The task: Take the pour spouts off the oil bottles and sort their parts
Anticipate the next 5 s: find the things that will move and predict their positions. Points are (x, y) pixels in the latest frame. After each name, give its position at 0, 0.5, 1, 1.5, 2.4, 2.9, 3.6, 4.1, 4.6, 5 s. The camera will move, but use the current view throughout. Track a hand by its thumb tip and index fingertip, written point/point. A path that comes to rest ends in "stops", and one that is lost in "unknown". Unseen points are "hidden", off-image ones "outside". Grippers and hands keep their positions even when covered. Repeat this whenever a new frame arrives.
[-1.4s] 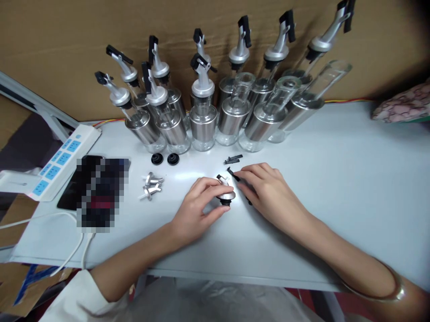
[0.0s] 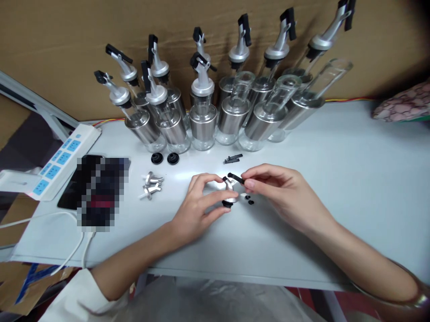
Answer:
silver pour spout with black stopper: (229, 191) (233, 196) (230, 196) (229, 196) (227, 195) (227, 189) (226, 196) (222, 200) (232, 195) (284, 179)
black spout lever: (236, 178) (236, 182) (231, 178) (230, 180) (226, 179) (226, 174) (222, 180) (219, 184) (234, 182) (295, 158)
left hand: (229, 206)/(236, 196) (231, 210)/(239, 202) (232, 218)/(239, 196) (230, 220)/(236, 197) (231, 216)/(234, 195) (230, 210)/(223, 192) (225, 204)/(224, 189) (220, 213)/(222, 199) (220, 200)/(228, 195) (237, 150)/(236, 106)
right hand: (242, 183)/(242, 179) (242, 184)/(241, 183) (241, 191)/(236, 183) (234, 214)/(235, 189) (235, 202)/(236, 185) (234, 197)/(236, 194) (236, 204)/(220, 188) (235, 207)/(219, 197) (234, 210)/(219, 203) (271, 192)/(272, 187)

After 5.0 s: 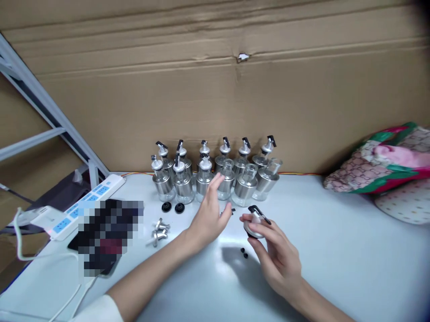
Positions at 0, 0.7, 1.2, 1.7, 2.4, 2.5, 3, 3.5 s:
silver pour spout with black stopper: (255, 225) (273, 226) (254, 217) (248, 219) (240, 223) (240, 224) (235, 205) (239, 162)
black spout lever: (258, 212) (289, 215) (265, 204) (256, 208) (244, 210) (244, 211) (239, 192) (239, 151)
glass oil bottle with steel sleeve: (226, 182) (232, 203) (225, 273) (230, 268) (227, 273) (227, 275) (227, 249) (233, 185)
left hand: (228, 204)/(226, 179) (237, 189)/(234, 175) (239, 240)/(227, 211) (244, 245)/(243, 211) (241, 247)/(238, 226) (241, 245)/(236, 230) (238, 223)/(230, 208) (241, 173)/(234, 164)
right hand: (252, 237)/(246, 228) (270, 240)/(272, 226) (254, 243)/(261, 212) (245, 245)/(245, 216) (244, 242)/(235, 224) (245, 242)/(236, 225) (262, 238)/(267, 214) (248, 206)/(246, 190)

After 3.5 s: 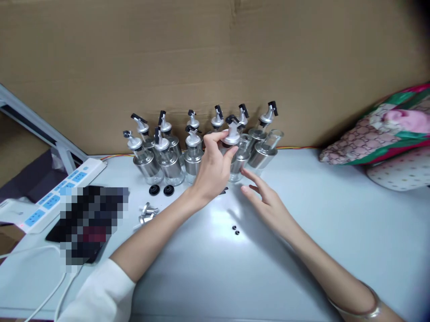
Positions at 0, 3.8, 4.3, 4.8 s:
silver pour spout with black stopper: (232, 134) (221, 136) stops
black spout lever: (233, 121) (222, 127) stops
silver pour spout body: (146, 219) (196, 213) (196, 216) (203, 221)
left hand: (235, 148)/(227, 137) (199, 230)/(211, 216) (199, 230)/(210, 216) (202, 232)/(208, 227)

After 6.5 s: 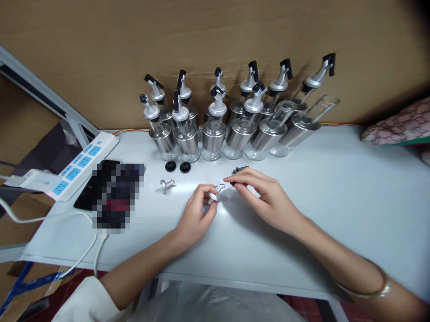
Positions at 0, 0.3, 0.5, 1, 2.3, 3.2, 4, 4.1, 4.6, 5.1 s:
silver pour spout body: (217, 194) (222, 197) (224, 196) (220, 190) (225, 193) (225, 195) (230, 196) stops
small black spout cap: (232, 182) (243, 181) (239, 186) (235, 179) (234, 179) (233, 182) (239, 187) (239, 188) (239, 189) (237, 185)
left hand: (215, 203)/(217, 194) (222, 208)/(222, 198) (223, 207)/(221, 195) (221, 201)/(214, 188) (225, 209)/(223, 185) (226, 211)/(228, 187) (231, 215)/(235, 187) (231, 217)/(235, 187) (231, 218)/(235, 188) (227, 214)/(232, 191)
right hand: (238, 185)/(225, 184) (246, 185)/(240, 179) (243, 189)/(238, 187) (238, 182)/(238, 182) (239, 188)/(234, 184) (238, 191)/(232, 189) (242, 189)/(238, 189) (242, 190)/(237, 191) (242, 190)/(238, 193) (245, 187)/(240, 187)

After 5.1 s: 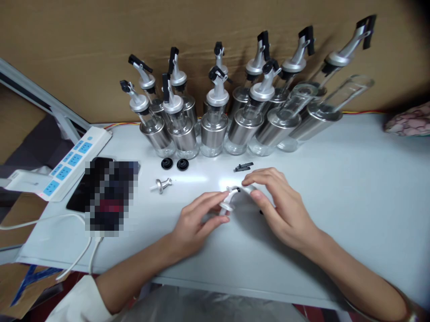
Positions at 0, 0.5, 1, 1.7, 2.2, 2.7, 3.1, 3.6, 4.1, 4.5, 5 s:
silver pour spout body: (228, 202) (231, 204) (231, 203) (225, 198) (225, 197) (231, 192) (234, 189) (230, 193) (230, 196) (229, 196) (230, 206)
small black spout cap: (239, 190) (240, 193) (241, 193) hidden hidden (248, 188) (249, 189) (250, 190) (250, 191) (248, 193) hidden
black ribbed rubber stopper: (183, 165) (183, 165) (183, 165) (183, 165) (188, 172) (200, 183) (212, 193) (218, 200) (217, 198) (213, 194) (215, 204)
left hand: (227, 220)/(233, 195) (232, 228)/(232, 200) (230, 224)/(232, 201) (200, 201)/(204, 177) (187, 183)/(192, 165) (195, 187)/(204, 173) (204, 200)/(213, 190) (211, 205)/(215, 188) (216, 204)/(214, 197) (214, 201)/(212, 189) (219, 212)/(215, 198)
right hand: (248, 191)/(242, 191) (243, 195)/(236, 197) (243, 193)/(237, 198) (243, 197)/(237, 201) (247, 198)/(242, 202) (253, 191)/(247, 193) (254, 188)/(250, 191) (249, 190)/(244, 193) (250, 195)/(244, 195) (248, 196)/(241, 196) (241, 208)/(238, 210)

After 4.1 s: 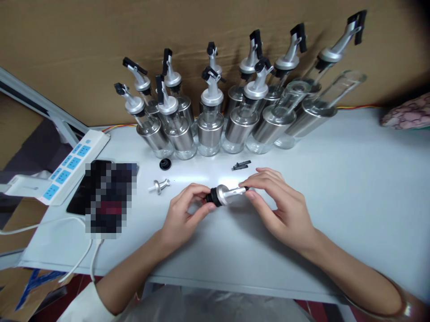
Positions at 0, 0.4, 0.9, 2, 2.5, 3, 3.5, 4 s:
silver pour spout body: (227, 194) (225, 194) (226, 204) (224, 205) (223, 204) (223, 202) (223, 204) (224, 205)
black ribbed rubber stopper: (214, 197) (210, 193) (211, 203) (211, 204) (210, 204) (210, 203) (210, 204) (211, 206)
left hand: (214, 203)/(212, 196) (211, 200)/(209, 188) (216, 210)/(212, 197) (218, 213)/(213, 200) (219, 212)/(215, 200) (218, 212)/(214, 198) (218, 213)/(214, 199) (218, 213)/(217, 203)
right hand: (246, 192)/(240, 192) (244, 194)/(237, 194) (237, 205)/(235, 208) (235, 206)/(236, 211) (232, 204)/(239, 215) (233, 204)/(237, 212) (233, 206)/(235, 211) (232, 207)/(241, 219)

